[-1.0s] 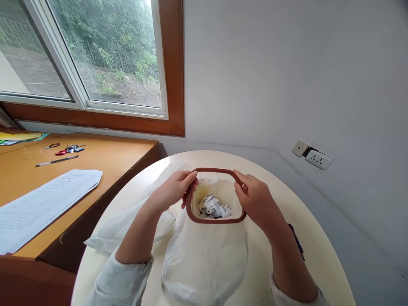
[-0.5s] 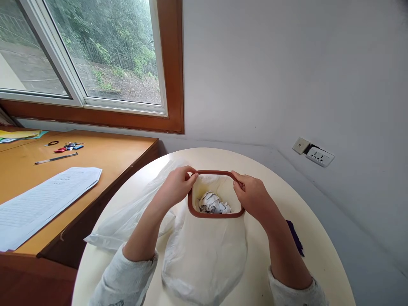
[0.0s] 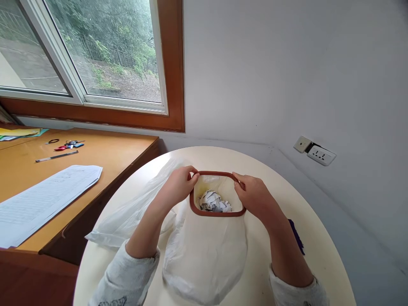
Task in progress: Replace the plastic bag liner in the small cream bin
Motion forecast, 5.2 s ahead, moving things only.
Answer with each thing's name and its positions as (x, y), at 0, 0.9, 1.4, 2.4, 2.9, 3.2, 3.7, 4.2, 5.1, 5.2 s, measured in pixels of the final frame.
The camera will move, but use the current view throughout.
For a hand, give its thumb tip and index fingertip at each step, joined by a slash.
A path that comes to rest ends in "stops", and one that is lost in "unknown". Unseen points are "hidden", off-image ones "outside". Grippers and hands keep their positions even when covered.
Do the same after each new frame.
brown plastic bin rim: (218, 194) (219, 195) (219, 196) (219, 196) (220, 195) (222, 193) (216, 183) (203, 153) stops
small cream bin: (216, 212) (216, 212) (216, 212) (216, 212) (218, 214) (220, 215) (216, 205) (205, 173) (202, 170) (202, 170)
white bag liner with crumpled paper: (208, 231) (208, 231) (208, 231) (208, 231) (213, 234) (218, 237) (219, 226) (214, 182) (204, 179) (204, 179)
folded purple cloth: (295, 236) (295, 236) (295, 236) (295, 236) (295, 236) (295, 236) (295, 236) (282, 228) (188, 207) (187, 208)
left hand: (199, 173)/(199, 179) (201, 175)/(201, 180) (200, 177)/(202, 182) (198, 180)/(200, 188) (196, 180)/(197, 190) (202, 184)/(202, 177) (225, 209)/(213, 205) (219, 163)/(212, 165) (184, 216)/(185, 210) (182, 229)/(185, 223)
right hand: (240, 182)/(231, 184) (241, 184)/(234, 189) (242, 185)/(233, 182) (241, 185)/(234, 183) (239, 183)/(233, 180) (233, 177)/(226, 174) (267, 192)/(260, 188) (274, 229)/(277, 216) (176, 221)/(183, 201) (177, 221)/(183, 201)

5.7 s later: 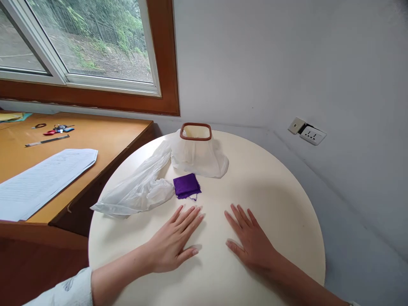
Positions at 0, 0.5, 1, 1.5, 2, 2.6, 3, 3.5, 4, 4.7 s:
left hand: (197, 249)/(206, 217) (197, 250)/(206, 217) (197, 248)/(206, 217) (198, 248)/(207, 217) (198, 248)/(207, 217) (197, 246)/(206, 218) (194, 238)/(203, 226) (192, 212)/(192, 217) (190, 179)/(189, 184) (194, 184)/(195, 186)

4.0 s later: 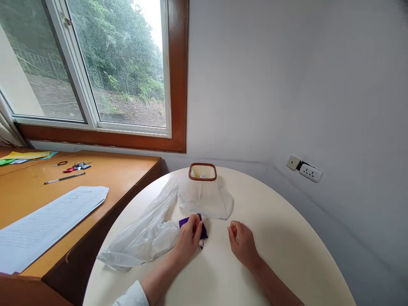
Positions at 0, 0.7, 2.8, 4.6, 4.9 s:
brown plastic bin rim: (203, 172) (203, 172) (212, 201) (244, 196) (245, 198)
small cream bin: (203, 188) (202, 188) (207, 220) (215, 234) (216, 234)
white bag liner with crumpled paper: (204, 196) (200, 195) (210, 228) (217, 238) (218, 238)
left hand: (200, 222)/(199, 228) (203, 227)/(204, 230) (211, 239)/(202, 214) (211, 258)/(207, 233) unknown
right hand: (231, 228)/(230, 232) (210, 183)/(206, 178) (229, 209)/(228, 211) (249, 206)/(246, 206) (248, 209)/(246, 208)

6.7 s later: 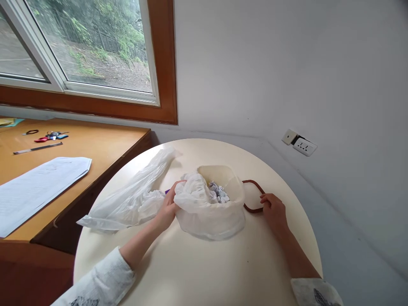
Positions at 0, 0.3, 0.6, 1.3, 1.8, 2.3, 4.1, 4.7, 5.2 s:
small cream bin: (217, 199) (219, 212) stops
white bag liner with crumpled paper: (210, 206) (209, 206) (209, 210) (208, 214) (207, 213) (210, 201) (219, 165) (219, 159) (224, 154)
left hand: (187, 201)/(189, 182) (178, 191)/(184, 180) (191, 196)/(189, 184) (194, 207)/(193, 189) (192, 199)/(194, 198) (183, 191)/(185, 182) unknown
right hand: (267, 203)/(262, 205) (239, 209)/(232, 204) (234, 213)/(227, 200) (237, 213)/(232, 210) (240, 209)/(237, 196) (255, 196)/(250, 187) (307, 136)/(293, 130) (302, 138)/(297, 143) (244, 115)/(234, 111)

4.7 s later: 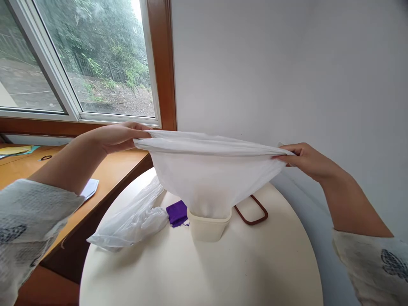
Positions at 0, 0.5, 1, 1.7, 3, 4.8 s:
white bag liner with crumpled paper: (210, 176) (211, 173) (212, 171) (211, 186) (224, 196) (216, 202)
left hand: (153, 137)/(152, 135) (206, 122)/(206, 123) (213, 168)/(206, 135) (217, 171)/(219, 176) (243, 216)/(243, 192) (234, 192)/(230, 177)
right hand: (274, 156)/(272, 160) (223, 146)/(217, 141) (217, 125)/(217, 131) (264, 133)/(265, 126) (231, 169)/(225, 163) (216, 188)/(212, 173)

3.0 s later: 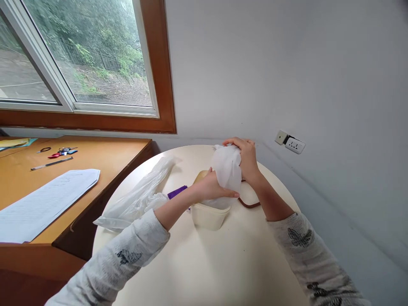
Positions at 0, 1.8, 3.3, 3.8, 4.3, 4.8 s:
white bag liner with crumpled paper: (222, 179) (214, 184) (211, 191) (209, 191) (209, 174) (167, 191)
left hand: (241, 196)/(240, 175) (232, 173)/(228, 161) unknown
right hand: (229, 153)/(223, 147) (214, 172)/(210, 158) (224, 183)/(216, 158) (234, 169)/(228, 172) (238, 156)/(239, 160) (213, 280)/(212, 283)

